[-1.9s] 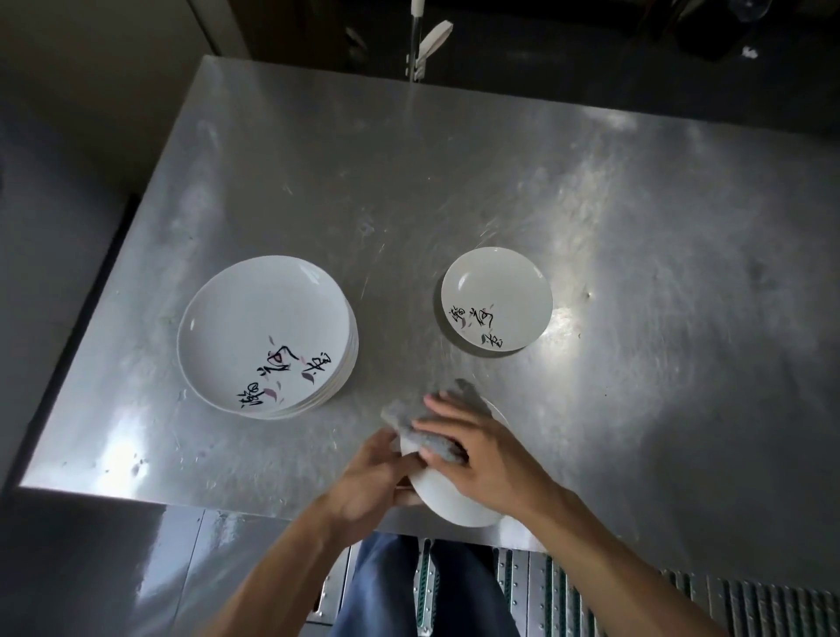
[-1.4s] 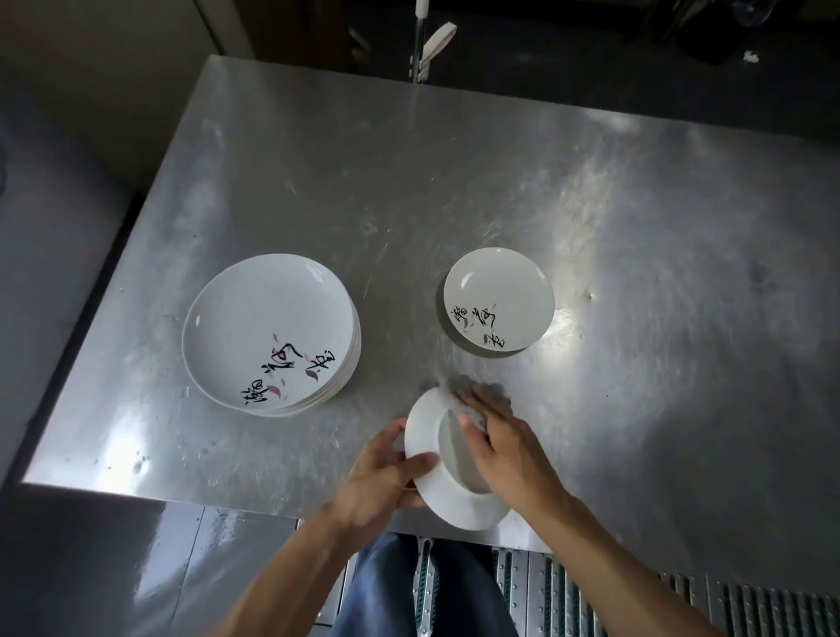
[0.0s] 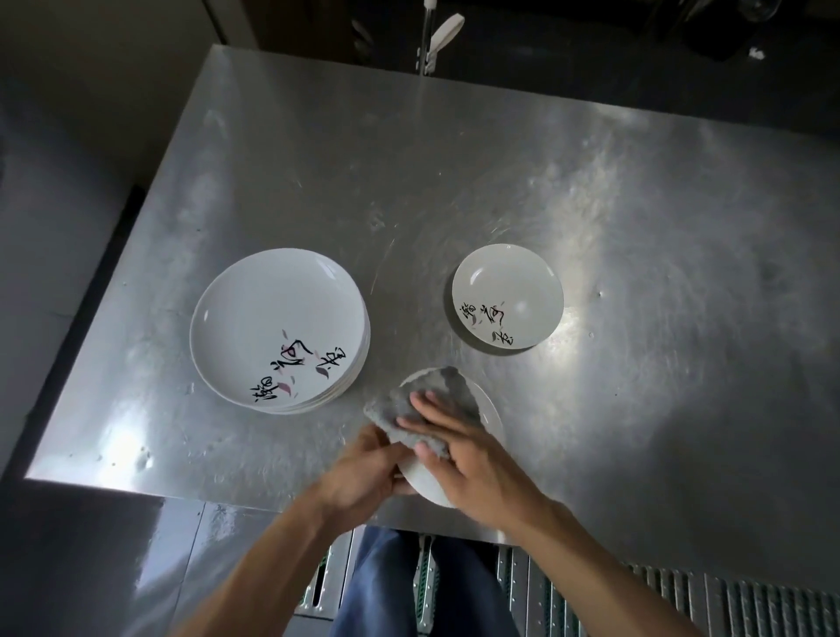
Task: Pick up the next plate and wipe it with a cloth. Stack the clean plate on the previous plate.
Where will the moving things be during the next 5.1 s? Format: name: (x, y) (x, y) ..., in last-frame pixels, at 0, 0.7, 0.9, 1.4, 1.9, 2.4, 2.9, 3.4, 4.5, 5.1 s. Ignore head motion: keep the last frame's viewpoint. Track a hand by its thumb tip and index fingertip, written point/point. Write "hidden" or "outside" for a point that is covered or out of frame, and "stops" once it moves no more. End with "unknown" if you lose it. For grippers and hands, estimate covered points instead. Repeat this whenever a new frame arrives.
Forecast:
gray cloth: (420, 405) (470, 386) (448, 397) (475, 381) (453, 394) (446, 398) (457, 408) (551, 409) (536, 380) (542, 387)
white plate with calligraphy: (448, 437) (448, 448) (450, 472) (448, 440) (452, 462) (432, 435) (432, 435) (477, 418) (519, 295) (529, 285)
left hand: (426, 446)/(427, 429) (439, 456)/(443, 435) (432, 456)/(439, 439) (439, 455)/(433, 418) (438, 459)/(439, 434) (397, 417)/(431, 416) (409, 429)/(422, 420) (423, 406)/(427, 392) (470, 295)/(468, 284) (476, 299)/(455, 270)
right hand: (418, 440)/(403, 412) (467, 402)/(464, 380) (433, 424)/(416, 401) (467, 400)/(463, 376) (431, 428)/(417, 402) (441, 427)/(433, 396) (459, 445)/(452, 413) (516, 408)/(518, 405) (544, 338)/(546, 345) (540, 349)/(543, 361)

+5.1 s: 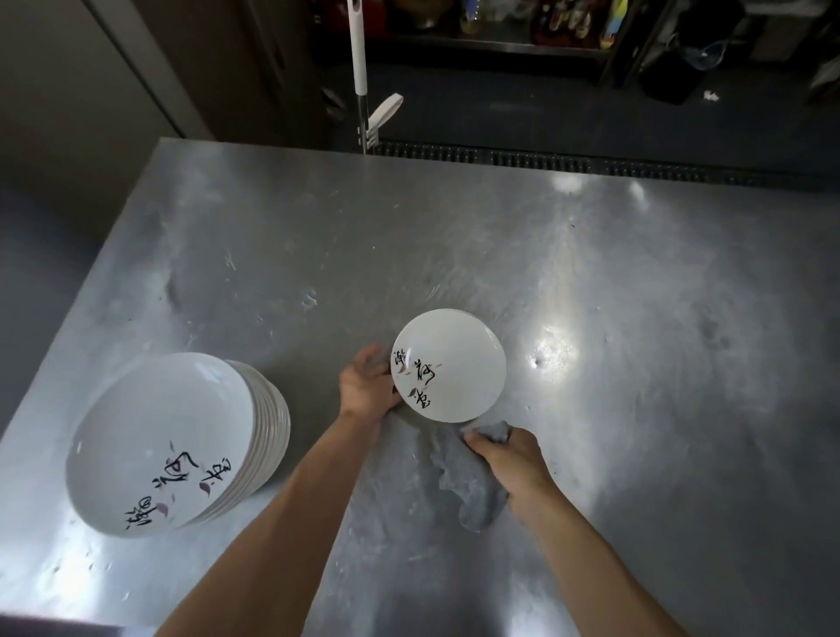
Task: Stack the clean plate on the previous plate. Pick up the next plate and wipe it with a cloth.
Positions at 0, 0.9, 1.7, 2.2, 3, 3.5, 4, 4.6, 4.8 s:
gray cloth: (469, 473) (294, 407) (270, 392) (367, 381) (447, 491) (427, 506) (412, 473) (394, 483) (422, 480)
white plate with calligraphy: (161, 444) (161, 444) (179, 436) (279, 422) (432, 513) (422, 492) (416, 493) (420, 533) (413, 533)
left hand: (399, 380)/(381, 349) (84, 437)/(106, 398) (70, 518)/(79, 482) (184, 491)/(172, 411) (385, 547)/(389, 489) (378, 536)/(384, 470) (370, 531)/(383, 481) (374, 516)/(379, 504) (372, 546)/(381, 500)
right hand: (466, 432)/(471, 443) (301, 365)/(306, 368) (271, 381)/(269, 392) (373, 370)/(360, 363) (459, 514)/(441, 493) (417, 557)/(380, 514) (383, 508)/(368, 465) (368, 512)/(367, 495) (388, 513)/(383, 475)

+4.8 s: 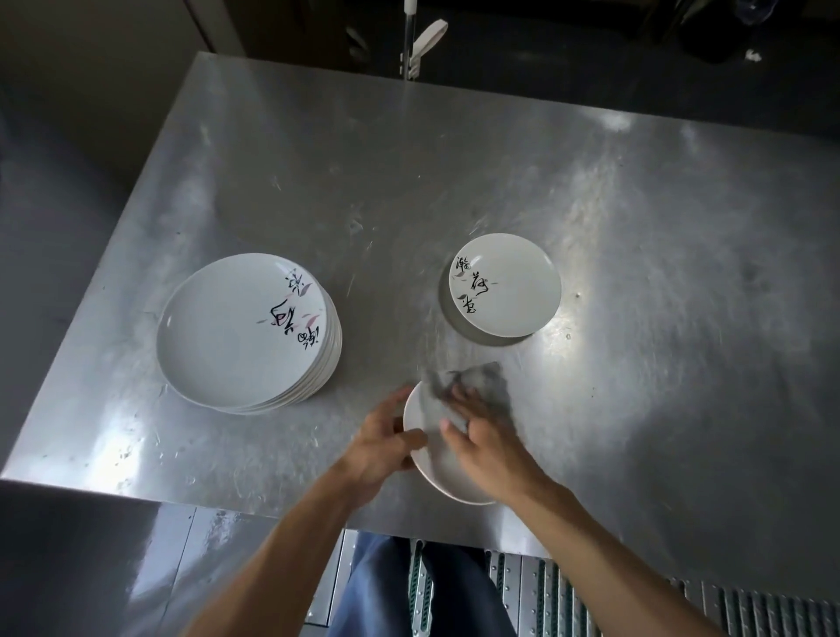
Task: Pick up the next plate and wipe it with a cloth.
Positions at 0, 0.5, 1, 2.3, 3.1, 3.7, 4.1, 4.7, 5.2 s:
gray cloth: (472, 390) (477, 386) (442, 385) (459, 378) (434, 394) (436, 393) (400, 405) (439, 410) (438, 383)
white plate with calligraphy: (459, 440) (454, 421) (461, 429) (450, 441) (456, 439) (432, 438) (442, 437) (432, 416) (424, 400)
left hand: (429, 441)/(433, 406) (432, 438)/(419, 415) (420, 440)/(435, 414) (410, 455)/(419, 401) (425, 459)/(420, 408) (403, 446)/(397, 446) (403, 455)/(409, 428) (406, 439)/(390, 383) (407, 420)/(403, 399)
right hand: (441, 416)/(434, 386) (448, 400)/(456, 374) (432, 407)/(424, 387) (436, 403)/(434, 381) (419, 422)/(410, 398) (418, 413)/(408, 420) (396, 433)/(382, 409) (426, 430)/(418, 421) (456, 398)/(449, 392)

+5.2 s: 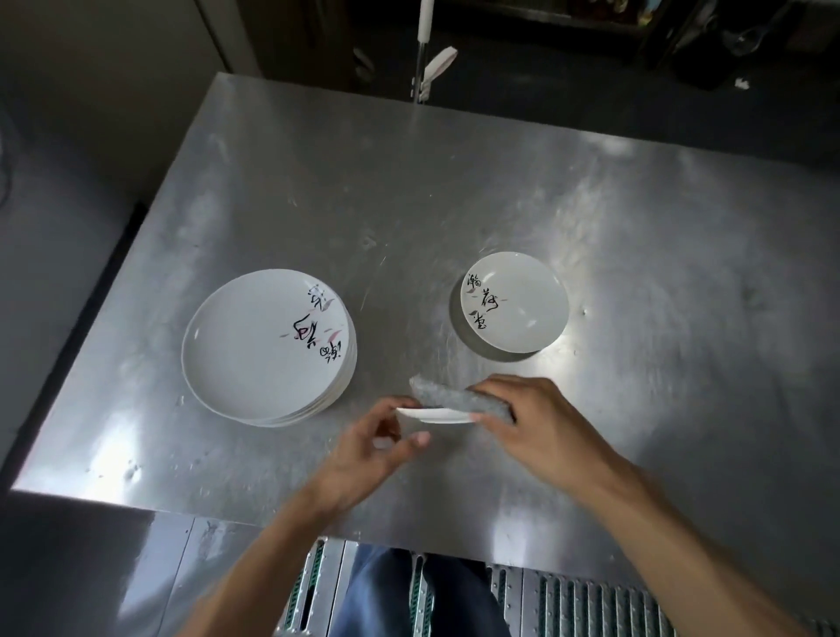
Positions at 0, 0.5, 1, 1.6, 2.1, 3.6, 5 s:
gray cloth: (457, 398) (515, 370) (446, 424) (443, 420) (421, 409) (448, 390) (423, 416)
white plate with calligraphy: (441, 414) (464, 434) (452, 432) (443, 432) (445, 448) (448, 463) (426, 438)
left hand: (425, 434)/(420, 413) (440, 441)/(431, 439) (414, 438)/(423, 424) (410, 434)/(414, 412) (420, 441)/(424, 421) (424, 455)/(428, 427) (408, 449)/(413, 423)
right hand: (475, 412)/(468, 407) (525, 396)/(518, 376) (430, 458)/(423, 416) (421, 456)/(408, 420) (410, 425)/(389, 397) (432, 421)/(419, 386) (393, 450)/(381, 416)

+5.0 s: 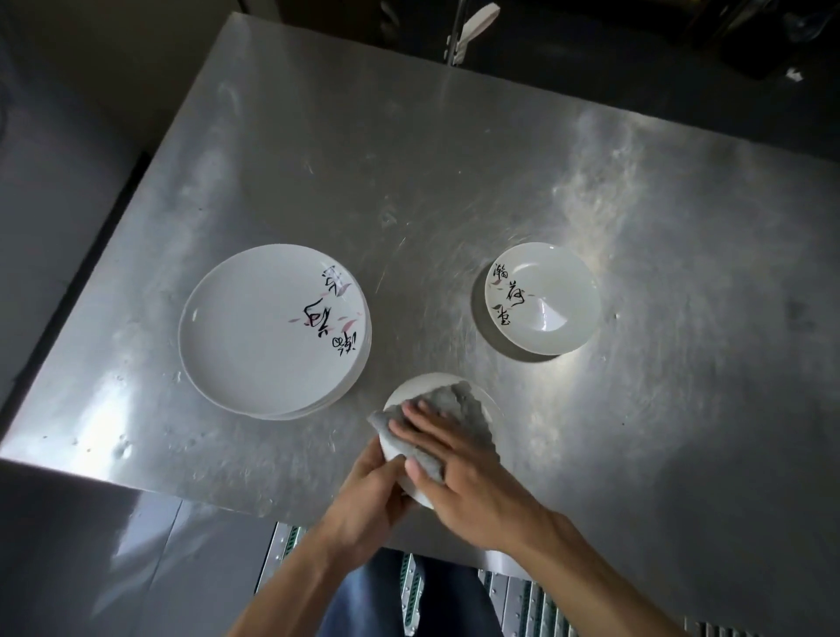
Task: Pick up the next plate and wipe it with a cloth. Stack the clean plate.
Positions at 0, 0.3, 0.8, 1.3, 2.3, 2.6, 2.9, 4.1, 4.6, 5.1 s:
gray cloth: (440, 419) (435, 413) (484, 387) (452, 392) (479, 397) (458, 401) (505, 395) (641, 398) (599, 419) (575, 407)
white plate with calligraphy: (440, 441) (448, 450) (452, 437) (455, 455) (456, 472) (469, 467) (473, 450) (526, 399) (540, 327) (544, 297)
left hand: (421, 453)/(426, 423) (436, 462)/(437, 431) (441, 461)/(438, 423) (440, 466)/(439, 432) (436, 479)/(439, 434) (452, 472)/(452, 432) (455, 465)/(452, 424) (468, 411)/(479, 387) (490, 331)/(492, 300) (502, 295)/(516, 268)
right hand: (406, 455)/(393, 414) (421, 450)/(404, 416) (478, 400)/(476, 367) (451, 417)/(439, 382) (464, 420)/(455, 383) (450, 427)/(440, 395) (490, 410)/(483, 372) (594, 375)/(592, 369) (599, 377)/(600, 384) (583, 372)/(585, 381)

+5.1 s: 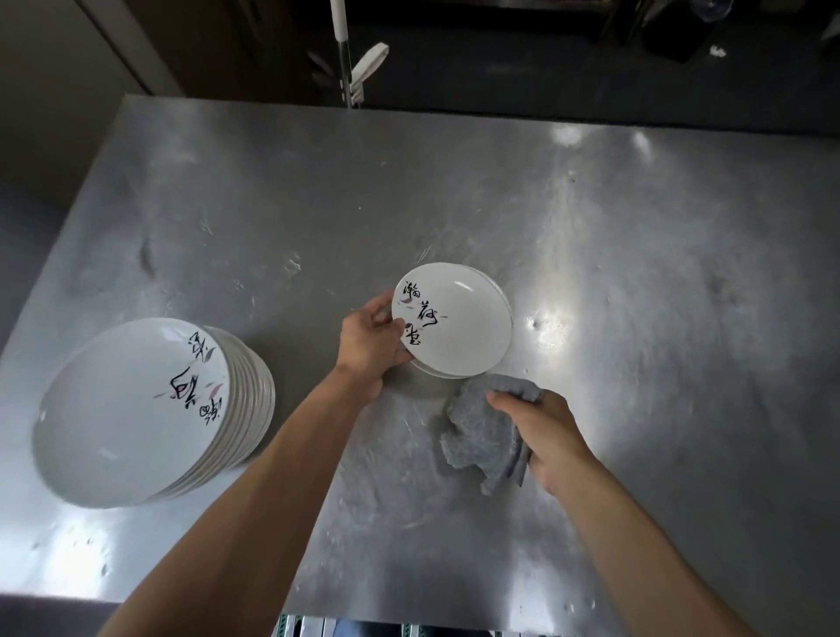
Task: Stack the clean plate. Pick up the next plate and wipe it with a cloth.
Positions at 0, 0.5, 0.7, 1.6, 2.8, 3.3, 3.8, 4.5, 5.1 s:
gray cloth: (486, 431) (453, 400) (384, 395) (256, 386) (474, 452) (427, 491) (397, 494) (401, 447) (397, 447)
white plate with calligraphy: (131, 412) (131, 412) (131, 412) (146, 408) (410, 493) (394, 481) (385, 484) (396, 504) (380, 473)
left hand: (400, 326)/(409, 297) (380, 321)/(378, 299) (291, 306)/(301, 288) (46, 486)/(19, 458) (342, 538)/(358, 477) (336, 538)/(343, 473) (338, 532)/(336, 467) (344, 528)/(354, 480) (324, 488)/(347, 492)
right hand: (490, 393)/(492, 401) (468, 388)/(451, 369) (397, 364)/(387, 349) (247, 365)/(245, 367) (470, 465)/(468, 431) (400, 528)/(384, 489) (372, 541)/(357, 511) (364, 477)/(363, 441) (357, 464)/(363, 431)

